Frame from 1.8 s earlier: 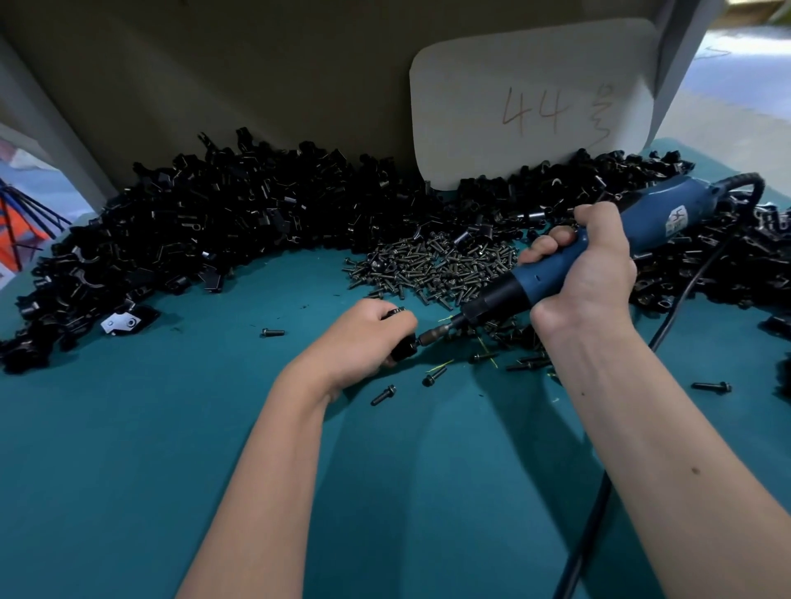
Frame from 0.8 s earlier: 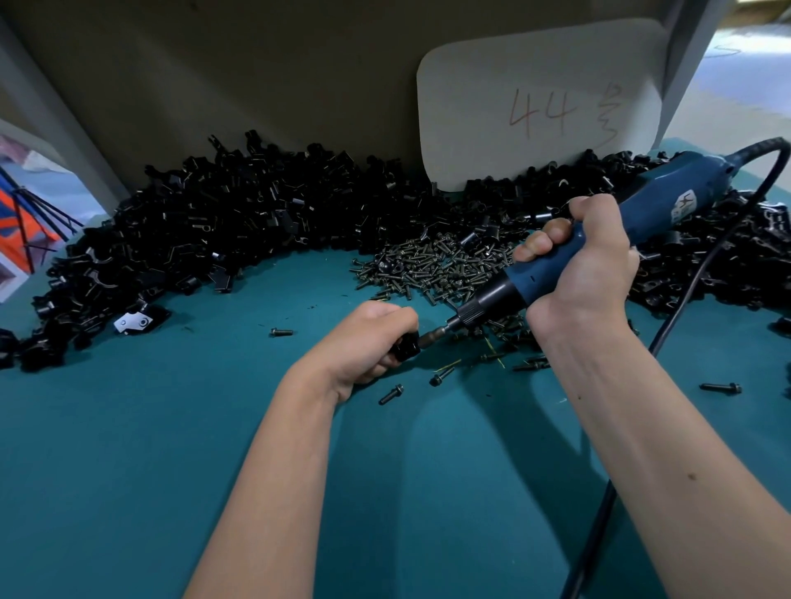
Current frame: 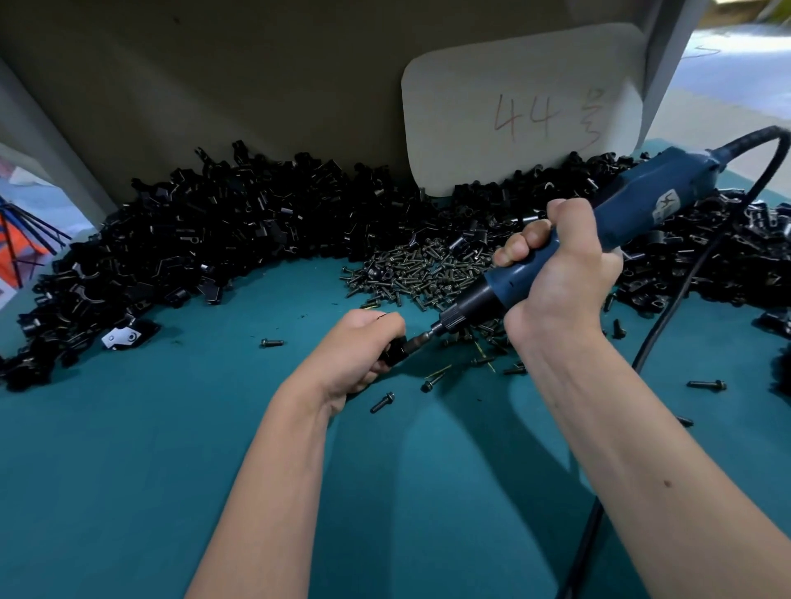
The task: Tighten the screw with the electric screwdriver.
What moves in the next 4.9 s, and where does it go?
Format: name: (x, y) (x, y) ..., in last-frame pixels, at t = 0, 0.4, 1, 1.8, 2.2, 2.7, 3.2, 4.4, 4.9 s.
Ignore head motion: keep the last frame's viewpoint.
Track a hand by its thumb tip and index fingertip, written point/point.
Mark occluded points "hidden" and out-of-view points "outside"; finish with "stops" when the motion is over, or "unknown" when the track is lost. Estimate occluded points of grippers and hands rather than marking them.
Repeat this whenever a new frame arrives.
blue electric screwdriver: (562, 251) (586, 196) (575, 267) (570, 276) (567, 277) (566, 276) (568, 267) (580, 258) (568, 280)
black plastic clamp assembly: (393, 351) (400, 347) (383, 326) (389, 323) (394, 321) (399, 326) (400, 327) (405, 325) (394, 315)
left hand: (403, 332)/(387, 342) (403, 328)/(395, 338) (413, 327)/(389, 332) (432, 328)/(388, 335) (427, 320)/(389, 333) (431, 323)/(394, 333) (432, 324)/(394, 333) (439, 325)/(396, 337) (427, 315)/(385, 325)
right hand: (537, 211)/(561, 223) (538, 156)/(566, 181) (579, 207)/(580, 237) (567, 233)/(571, 249) (562, 235)/(569, 250) (561, 236)/(569, 250) (565, 225)/(572, 242) (584, 204)/(587, 231) (569, 225)/(567, 251)

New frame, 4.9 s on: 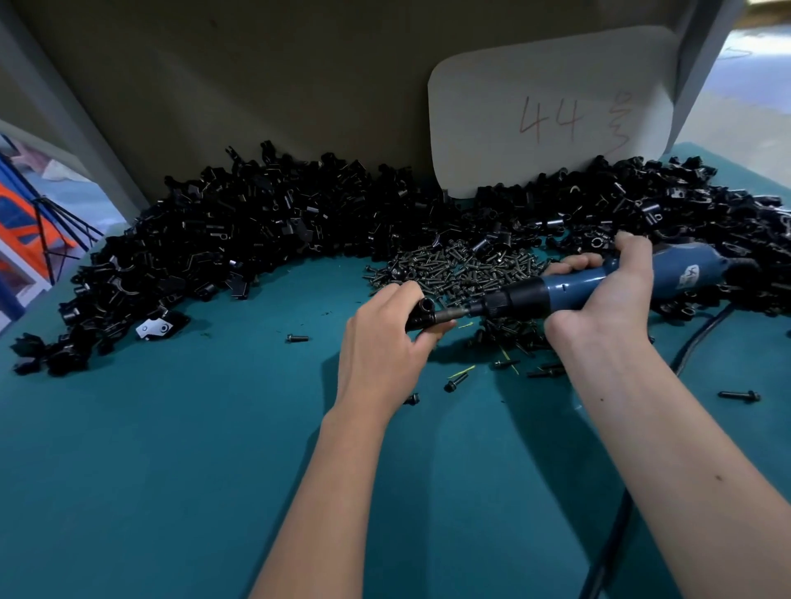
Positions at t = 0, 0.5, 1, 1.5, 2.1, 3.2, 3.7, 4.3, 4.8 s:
blue electric screwdriver: (596, 284) (605, 266) (518, 290) (476, 306) (471, 307) (575, 261) (575, 279) (571, 276) (578, 264)
black plastic clamp assembly: (420, 314) (424, 327) (372, 312) (399, 304) (397, 303) (389, 318) (406, 325) (415, 324) (410, 319)
left hand: (452, 315)/(411, 324) (465, 329)/(413, 339) (355, 279)/(376, 307) (384, 274)/(388, 296) (380, 280)/(389, 299) (415, 312)/(383, 330) (427, 336)/(398, 335) (423, 329)/(404, 332) (423, 328)/(400, 332)
right hand: (598, 230)/(596, 255) (616, 203)/(607, 237) (497, 273)/(523, 264) (477, 258)/(512, 250) (439, 273)/(514, 262) (549, 215)/(573, 219) (590, 223)/(582, 244) (580, 227)/(582, 239) (583, 215)/(586, 230)

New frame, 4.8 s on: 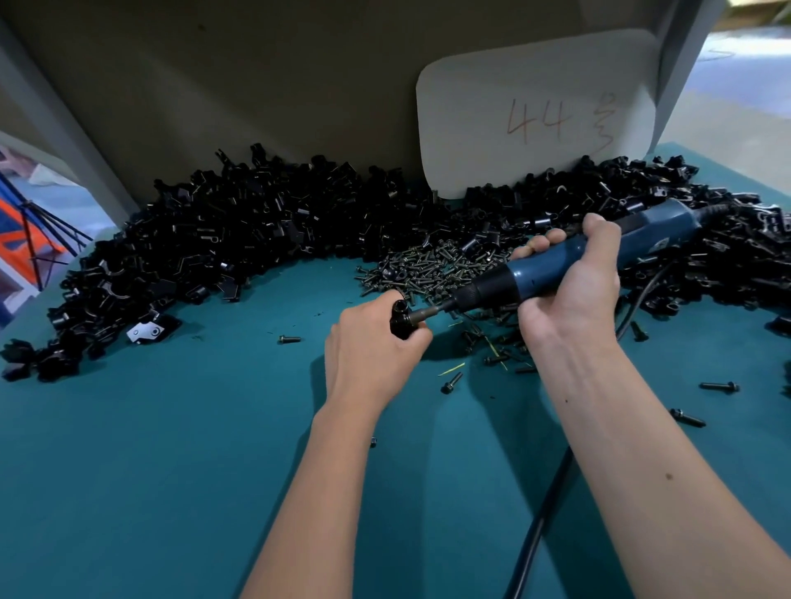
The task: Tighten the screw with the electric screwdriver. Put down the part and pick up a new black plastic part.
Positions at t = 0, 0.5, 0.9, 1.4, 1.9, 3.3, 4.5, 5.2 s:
blue electric screwdriver: (562, 262) (539, 276) (516, 281) (507, 291) (485, 309) (490, 331) stops
black plastic clamp assembly: (400, 319) (318, 306) (330, 314) (348, 314) (390, 305) hidden hidden hidden
small black clamp cap: hidden hidden hidden hidden hidden hidden (481, 230) (447, 261)
left hand: (414, 328)/(390, 332) (349, 298)/(322, 315) (337, 289)/(339, 314) (358, 288)/(357, 314) (391, 270)/(391, 294) (581, 296)/(618, 280) (392, 238)/(396, 272) (405, 292)/(402, 275)
right hand: (567, 214)/(570, 228) (514, 233)/(534, 250) (486, 265)/(512, 252) (493, 257)/(509, 282) (468, 263)/(520, 263) (676, 287)/(655, 281) (461, 248)/(467, 210) (444, 277)/(438, 250)

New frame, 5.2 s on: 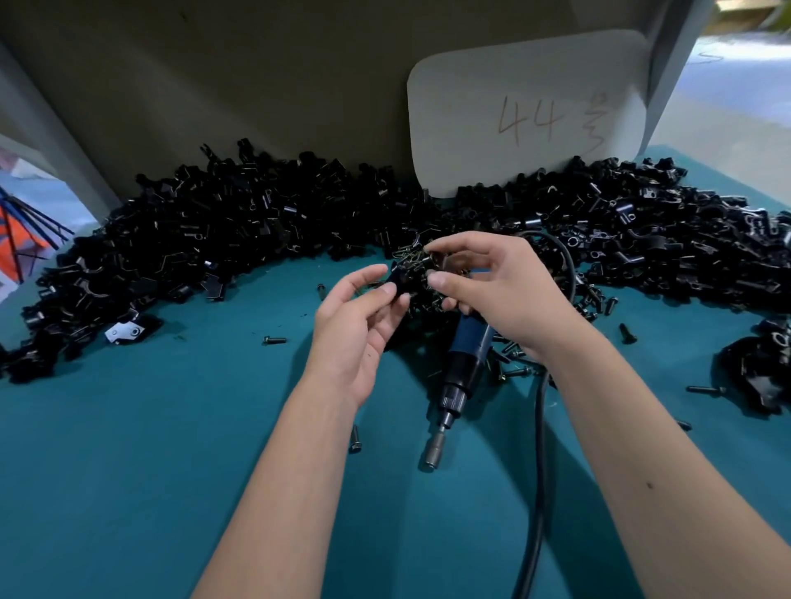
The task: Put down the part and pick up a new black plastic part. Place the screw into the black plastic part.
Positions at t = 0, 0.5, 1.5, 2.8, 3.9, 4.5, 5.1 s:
black plastic clamp bracket: (400, 282) (397, 278) (414, 291) (398, 286) (365, 299) (359, 292) (364, 289)
small black clamp cap: (435, 262) (438, 274) (440, 286) (411, 266) (379, 275) (365, 266) (370, 262)
left hand: (393, 293)/(390, 275) (406, 298)/(388, 277) (430, 303)/(419, 267) (405, 286)/(403, 265) (369, 283)/(365, 282) (360, 270)/(363, 265) (363, 268)/(366, 265)
right hand: (432, 278)/(426, 250) (438, 294)/(429, 264) (432, 253)/(448, 284) (414, 279)/(418, 255) (379, 288)/(378, 282) (463, 272)/(452, 269) (442, 261)/(438, 261)

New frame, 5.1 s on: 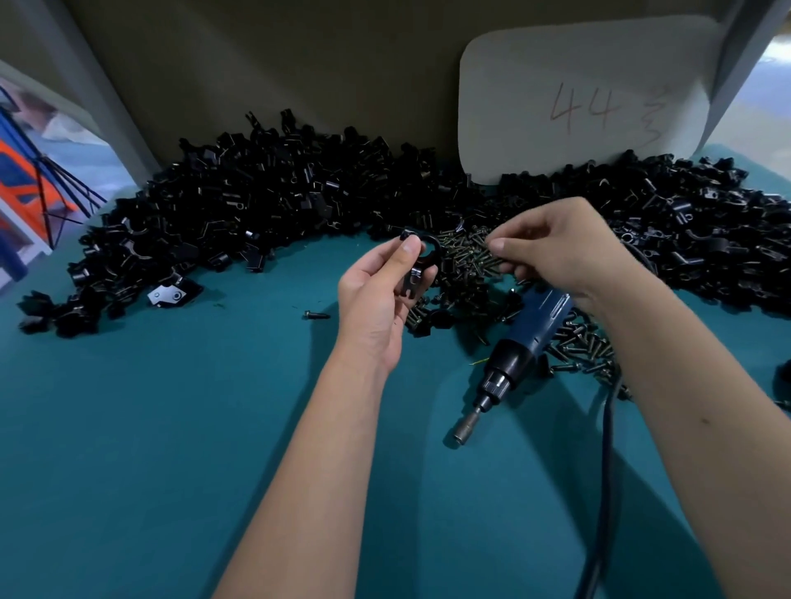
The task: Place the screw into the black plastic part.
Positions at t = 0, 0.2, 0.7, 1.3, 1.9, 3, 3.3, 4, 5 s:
black plastic clamp bracket: (413, 269) (424, 277) (457, 281) (453, 275) (458, 286) (451, 284) (451, 291) (447, 285) (463, 279)
small black clamp cap: (421, 242) (435, 252) (467, 265) (465, 263) (476, 269) (467, 259) (465, 273) (460, 268) (477, 255)
dark metal screw: (489, 249) (486, 256) (477, 255) (469, 251) hidden hidden hidden hidden hidden
left hand: (415, 248)/(417, 245) (430, 253)/(429, 249) (466, 279)/(456, 262) (456, 268)/(455, 258) (462, 263)/(473, 263) (458, 256)/(468, 258) (458, 249)/(472, 260) (447, 242)/(465, 253) (462, 252)/(476, 242)
right hand: (494, 247)/(491, 246) (494, 254)/(486, 246) (480, 247)/(484, 250) (475, 241)/(480, 252) (484, 231)/(521, 258) (476, 241)/(487, 253) (463, 256)/(482, 265) (470, 253)/(459, 256) (485, 224)/(489, 243)

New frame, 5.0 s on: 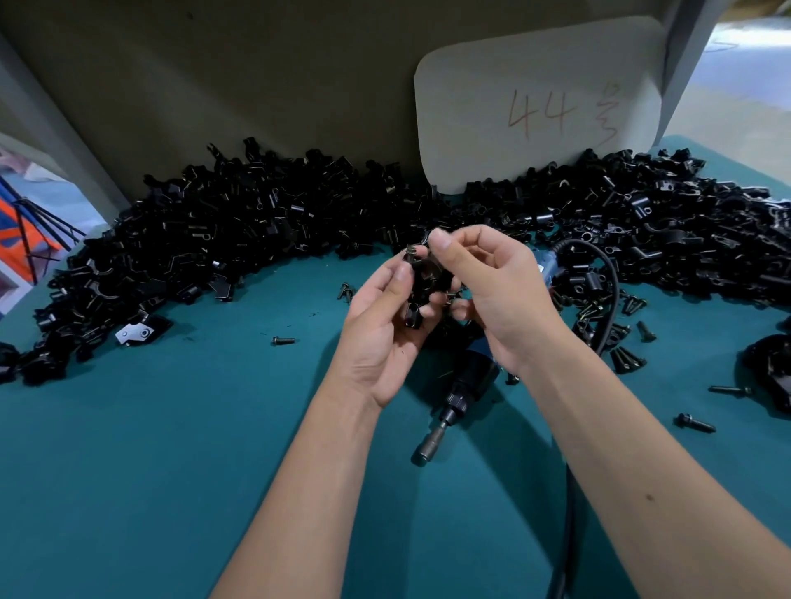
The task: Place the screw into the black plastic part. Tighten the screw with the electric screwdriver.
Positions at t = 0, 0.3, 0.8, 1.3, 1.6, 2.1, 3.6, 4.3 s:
blue electric screwdriver: (482, 346) (482, 346) (482, 346) (497, 334) (501, 321) (545, 242) (596, 250) (593, 253)
black plastic clamp bracket: (420, 294) (423, 297) (423, 292) (381, 302) (386, 305) (389, 307) (413, 339) (417, 346)
small black clamp cap: (431, 269) (433, 277) (434, 272) (386, 284) (390, 288) (397, 290) hidden hidden
left hand: (414, 268)/(431, 256) (428, 271)/(429, 252) (415, 273)/(425, 257) (385, 265)/(385, 285) (394, 282)/(389, 282) (392, 277)/(399, 283) (420, 320)/(433, 328) (426, 331)/(434, 333)
right hand: (433, 240)/(439, 258) (433, 250)/(431, 261) (445, 223)/(458, 266) (456, 308)/(523, 255) (482, 297)/(532, 237) (547, 189)/(541, 215) (583, 204)/(605, 212) (575, 209)/(597, 216)

